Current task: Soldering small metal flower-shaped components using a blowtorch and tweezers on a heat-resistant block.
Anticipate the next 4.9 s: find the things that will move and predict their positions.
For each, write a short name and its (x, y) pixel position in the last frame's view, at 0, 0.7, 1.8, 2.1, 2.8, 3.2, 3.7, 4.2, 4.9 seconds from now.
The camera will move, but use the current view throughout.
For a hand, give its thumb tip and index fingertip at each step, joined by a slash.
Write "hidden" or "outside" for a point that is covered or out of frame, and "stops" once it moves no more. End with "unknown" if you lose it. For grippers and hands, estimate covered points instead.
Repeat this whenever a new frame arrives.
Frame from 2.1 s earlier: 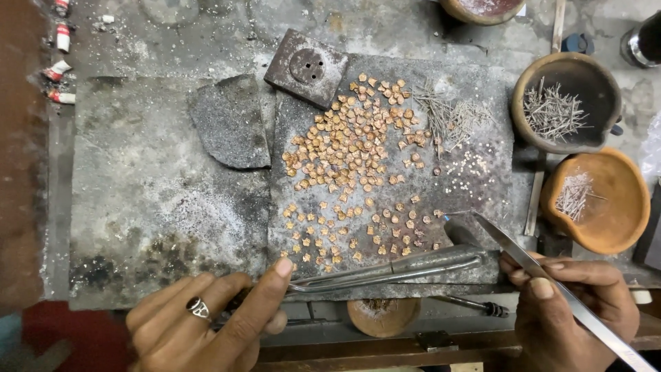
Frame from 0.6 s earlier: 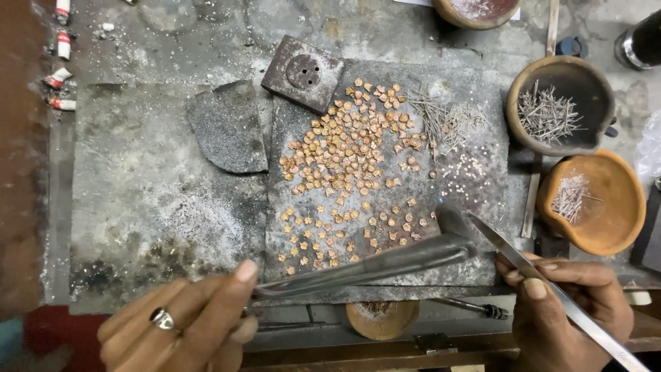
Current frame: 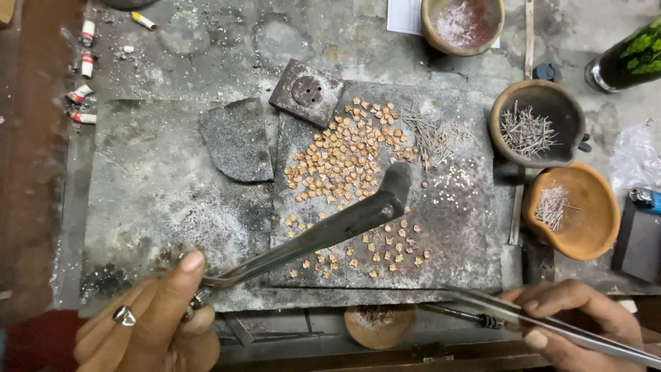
metal blowtorch: (305, 242) (317, 247) (349, 257) (360, 247) (370, 245) (371, 244) (371, 248) (343, 275) (358, 274)
steel tweezers: (553, 325) (550, 240) (556, 294) (555, 279) (543, 256) (543, 256) (542, 257) (533, 289) (530, 286)
thin metal pin: hidden hidden hidden hidden (438, 192) (439, 191) (438, 192) (444, 220) (435, 219)
left hand: (188, 291)/(188, 256) (210, 300)/(205, 261) (250, 292)/(255, 261) (268, 278)/(275, 251) (287, 281)/(292, 247) (285, 282)/(291, 247) (285, 279)/(291, 248) (234, 292)/(239, 268) (267, 289)/(271, 268)
right hand: (526, 334)/(530, 315) (522, 228)/(528, 222) (532, 294)/(532, 277) (534, 271)/(540, 263) (514, 239)/(525, 230) (513, 239)/(524, 230) (511, 240)/(523, 230) (511, 278)/(524, 272) (507, 274)/(518, 268)

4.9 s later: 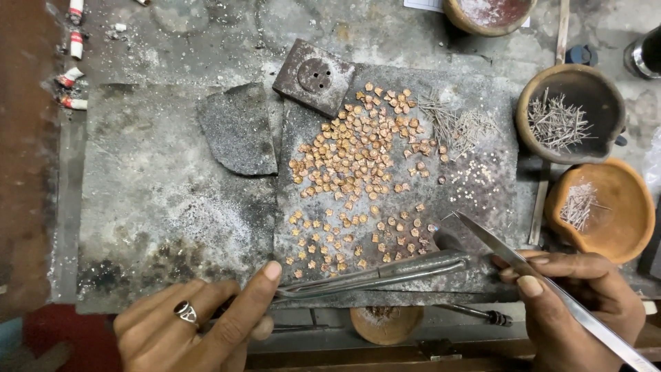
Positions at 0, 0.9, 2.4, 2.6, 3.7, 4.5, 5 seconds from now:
metal blowtorch: (367, 278) (368, 276) (328, 253) (356, 267) (389, 248) (395, 251) (387, 256)
steel tweezers: (552, 291) (550, 292) (555, 339) (569, 298) (577, 270) (574, 270) (570, 271)
thin metal pin: (449, 215) (450, 216) (463, 220) (469, 225) (469, 193) stops
left hand: (269, 292)/(272, 271) (270, 291)/(277, 270) (207, 301)/(200, 259) (236, 290)/(237, 266) (295, 289)/(299, 249) (300, 292)/(304, 249) (294, 291)/(298, 253)
right hand: (526, 277)/(539, 271) (522, 278)/(538, 271) (545, 362)/(551, 329) (546, 304)/(563, 286) (548, 250)/(559, 243) (547, 251)/(556, 242) (540, 256)/(551, 245)

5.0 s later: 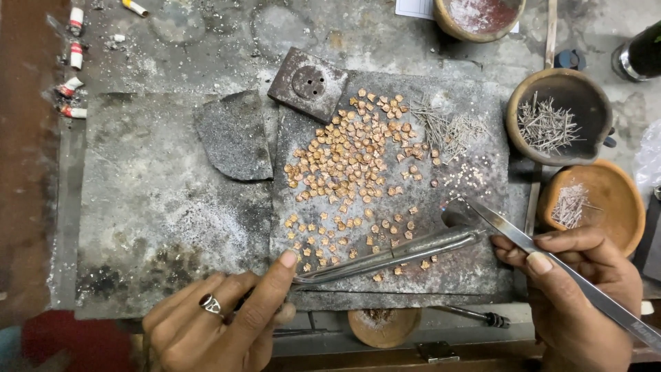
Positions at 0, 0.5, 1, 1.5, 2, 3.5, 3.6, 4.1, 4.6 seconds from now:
metal blowtorch: (380, 259) (333, 250) (331, 292) (335, 296) (359, 311) (375, 310) (374, 308) (380, 307) (380, 303)
steel tweezers: (563, 272) (551, 294) (542, 305) (556, 304) (554, 319) (538, 324) stops
thin metal pin: (461, 200) (452, 216) (444, 235) (456, 248) (458, 258) (458, 252) stops
left hand: (289, 294)/(293, 257) (208, 284)/(221, 258) (212, 301)/(222, 279) (216, 313)/(227, 286) (241, 313)/(253, 291) (266, 316)/(272, 295) (265, 317)/(274, 294) (279, 306)/(279, 293) (284, 306)/(282, 289)
right hand: (533, 257)/(544, 246) (523, 281)/(538, 276) (522, 298)/(536, 289) (546, 303)/(555, 293) (542, 318)/(549, 311) (523, 322)/(538, 320) (526, 322)/(541, 321) (530, 324)/(542, 316) (529, 322)/(543, 314)

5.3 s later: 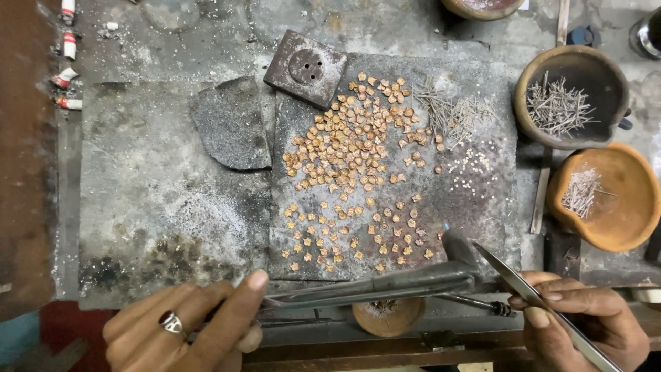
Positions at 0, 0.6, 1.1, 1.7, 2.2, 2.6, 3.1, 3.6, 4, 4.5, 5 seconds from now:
metal blowtorch: (367, 289) (296, 255) (300, 249) (306, 252) (308, 253) (308, 250) (306, 249) (308, 251) (312, 253) (328, 260) (385, 258)
steel tweezers: (545, 307) (553, 335) (580, 214) (578, 186) (585, 172) (566, 242) (557, 248) (561, 271) (560, 283) (566, 295) (579, 277)
thin metal pin: hidden hidden hidden hidden hidden hidden hidden hidden hidden (445, 224) (475, 189)
left hand: (250, 302)/(257, 278) (173, 293)/(152, 263) (172, 292)/(164, 263) (180, 295)/(174, 261) (192, 316)/(175, 269) (176, 295)/(180, 264) (168, 297)/(176, 265) (187, 307)/(180, 265) (173, 296)/(181, 265) (217, 303)/(208, 268) (284, 293)/(284, 254)
right hand: (536, 312)/(549, 303) (544, 350)/(552, 330) (550, 209)/(569, 194) (535, 175)/(548, 154) (574, 162)/(583, 157) (545, 246)/(556, 227) (507, 244)/(518, 225) (507, 253)/(527, 241) (521, 279)/(535, 265) (548, 305)/(539, 277) (549, 258)/(564, 253)

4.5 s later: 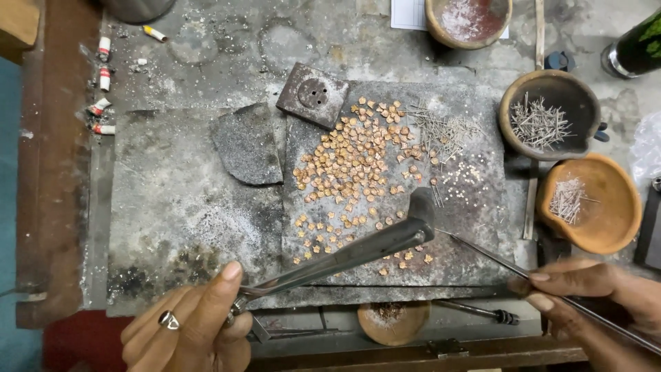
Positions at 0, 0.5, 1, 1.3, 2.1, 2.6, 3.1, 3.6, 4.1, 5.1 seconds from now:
metal blowtorch: (336, 261) (387, 257) (389, 242) (393, 246) (390, 245) (323, 267) (350, 308) (365, 301) stops
steel tweezers: (556, 292) (567, 275) (561, 266) (560, 266) (559, 265) (551, 299) (545, 303) stops
thin metal pin: (442, 230) (468, 198) (468, 192) (467, 192) (466, 193) (463, 235) (449, 246) (448, 247) stops
left hand: (238, 302)/(231, 269) (298, 290)/(297, 255) (306, 281)/(307, 243) (308, 282)/(311, 246) (308, 285)/(311, 246) (213, 300)/(215, 269) (238, 312)/(252, 290) (268, 305)/(274, 288) (273, 305)/(278, 287) (275, 306)/(277, 286)
right hand: (539, 302)/(530, 277) (538, 259)/(552, 254) (536, 253)/(548, 244) (535, 251)/(545, 245) (536, 254)/(549, 244) (541, 303)/(549, 291) (526, 298)/(536, 290) (522, 298)/(536, 293) (518, 296)/(529, 289) (515, 297)/(525, 290)

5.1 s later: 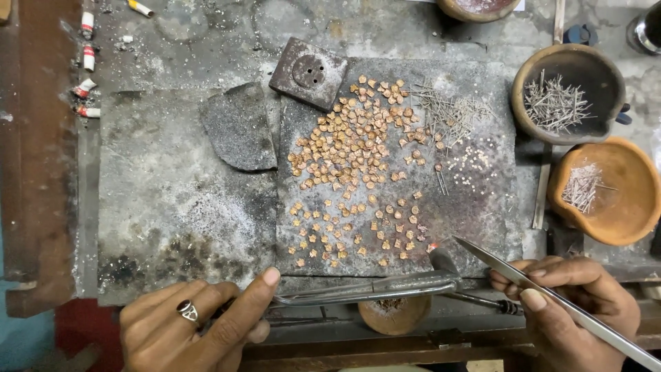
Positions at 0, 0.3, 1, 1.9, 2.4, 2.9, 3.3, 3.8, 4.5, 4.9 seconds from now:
metal blowtorch: (365, 290) (364, 290) (294, 244) (369, 250) (401, 229) (399, 225) (406, 225) (406, 227) (315, 279) (334, 293)
steel tweezers: (553, 299) (553, 298) (553, 325) (585, 297) (591, 259) (579, 244) (579, 242) (577, 242) (540, 301) (534, 305)
thin metal pin: (447, 240) (446, 239) (431, 298) hidden hidden hidden hidden hidden hidden hidden
thin metal pin: (443, 182) (443, 182) (443, 182) (471, 224) (478, 178) (475, 171) (476, 170) (474, 169) (445, 236) (437, 236)
small copper flower piece: (432, 246) (432, 246) (424, 308) hidden hidden hidden hidden hidden hidden hidden
left hand: (268, 299)/(270, 278) (266, 300)/(270, 279) (178, 285)/(168, 256) (266, 280)/(269, 249) (310, 262)/(312, 232) (309, 257)/(312, 228) (317, 263)/(316, 230) (318, 267)/(318, 232) (201, 298)/(209, 268) (222, 300)/(231, 278)
right hand: (522, 291)/(533, 284) (521, 290)/(532, 281) (532, 332)/(536, 315) (552, 302)/(548, 283) (548, 234)/(564, 226) (546, 228)/(559, 218) (550, 226)/(561, 217) (552, 227)/(564, 218) (517, 294)/(531, 292) (509, 298)/(520, 295)

